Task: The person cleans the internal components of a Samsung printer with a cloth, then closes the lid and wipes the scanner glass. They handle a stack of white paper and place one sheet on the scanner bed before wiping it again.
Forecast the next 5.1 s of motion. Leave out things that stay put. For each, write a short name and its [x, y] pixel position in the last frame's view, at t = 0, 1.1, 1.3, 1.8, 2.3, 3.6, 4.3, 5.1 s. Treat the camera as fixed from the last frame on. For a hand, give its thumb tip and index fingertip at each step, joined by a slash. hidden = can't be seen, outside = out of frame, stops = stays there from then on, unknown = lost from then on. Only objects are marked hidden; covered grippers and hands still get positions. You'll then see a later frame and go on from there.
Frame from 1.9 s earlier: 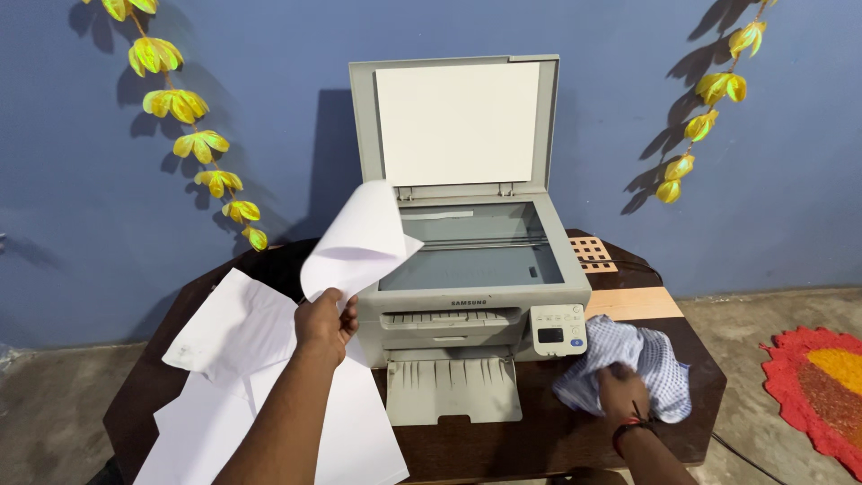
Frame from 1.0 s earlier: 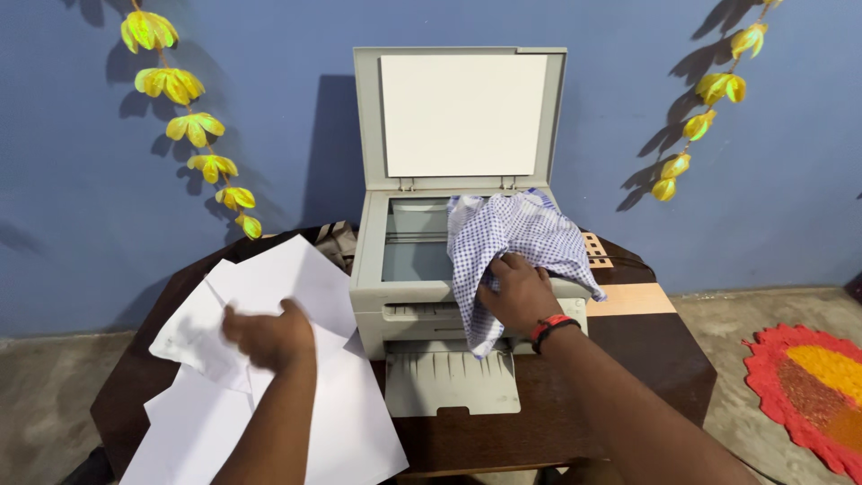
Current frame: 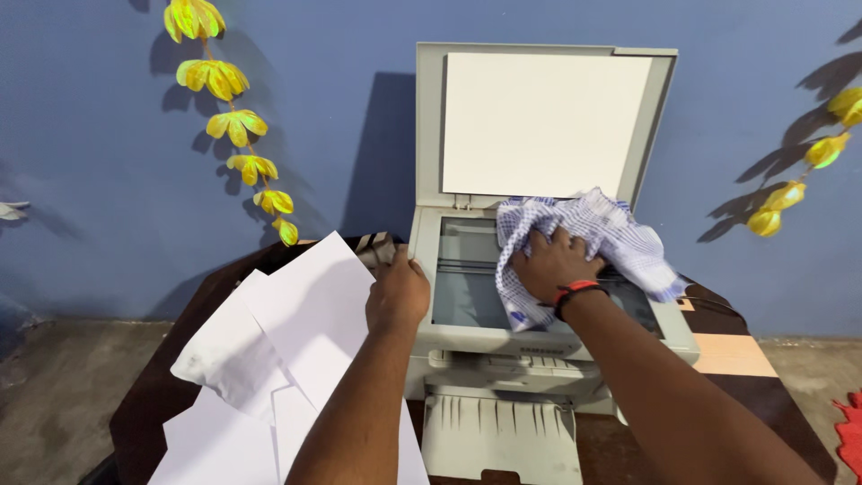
blue and white checkered cloth: [579, 249] [483, 215] [521, 210] [619, 220] [596, 213] [599, 219] [541, 216] [627, 232]
left hand: [414, 263]/[405, 249] [414, 262]/[402, 263] [413, 263]/[402, 267] [413, 263]/[400, 257] [414, 263]/[403, 268] stops
right hand: [518, 257]/[536, 238] [452, 236]/[441, 214] [495, 227]/[485, 207] [583, 220]/[588, 218] [541, 212]/[535, 208] [546, 211]/[536, 211] [505, 214]/[482, 208] [599, 226]/[593, 223]

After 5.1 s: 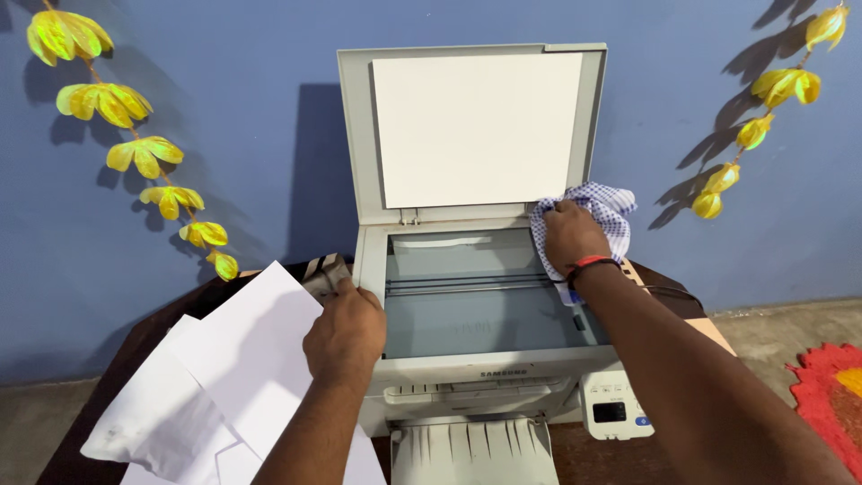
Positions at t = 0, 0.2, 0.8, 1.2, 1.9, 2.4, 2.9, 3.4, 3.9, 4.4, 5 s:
blue and white checkered cloth: [586, 232] [565, 234] [483, 228] [448, 228] [429, 229] [430, 236] [501, 264] [576, 252] [459, 274] [620, 293] [596, 250]
right hand: [558, 228]/[552, 226] [543, 233]/[526, 227] [445, 231]/[430, 223] [404, 252]/[389, 237] [380, 245]/[360, 226] [365, 253]/[362, 226] [436, 279]/[428, 250] [509, 245]/[521, 220] [388, 307]/[393, 270] [557, 296]/[560, 260] [537, 244]/[546, 217]

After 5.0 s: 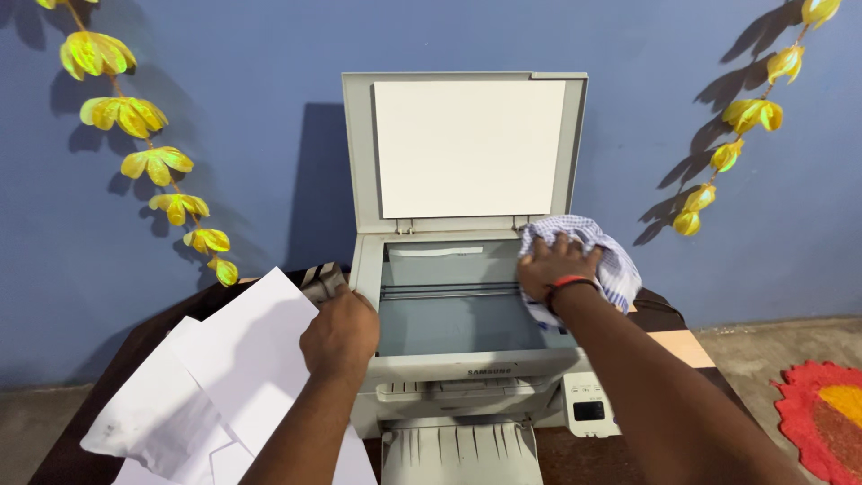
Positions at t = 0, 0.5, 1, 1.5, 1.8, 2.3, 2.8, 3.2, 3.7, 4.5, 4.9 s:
blue and white checkered cloth: [582, 264] [561, 253] [584, 288] [604, 334] [561, 328] [452, 312] [571, 321] [578, 310] [565, 253] [558, 244] [513, 247]
right hand: [528, 257]/[536, 233] [520, 254]/[525, 230] [549, 284]/[564, 260] [558, 338]/[577, 299] [498, 363]/[508, 313] [370, 377]/[385, 331] [506, 343]/[536, 305] [554, 307]/[574, 281] [535, 251]/[557, 232] [496, 239]/[503, 238] [435, 239]/[446, 238]

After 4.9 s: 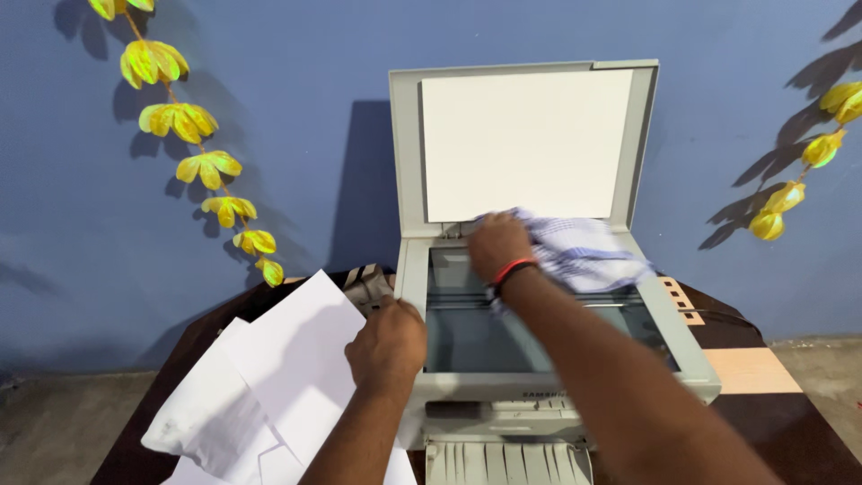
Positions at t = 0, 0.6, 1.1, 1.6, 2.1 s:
blue and white checkered cloth: [563, 253] [495, 248] [481, 247] [466, 328] [624, 364]
left hand: [403, 302]/[399, 318] [404, 299]/[397, 315] [396, 298]/[388, 303] [366, 304]/[366, 298] [449, 337]/[396, 303]
right hand: [479, 244]/[490, 242] [440, 254]/[423, 239] [426, 265]/[400, 251] [429, 374]/[398, 377] [588, 399]/[548, 382]

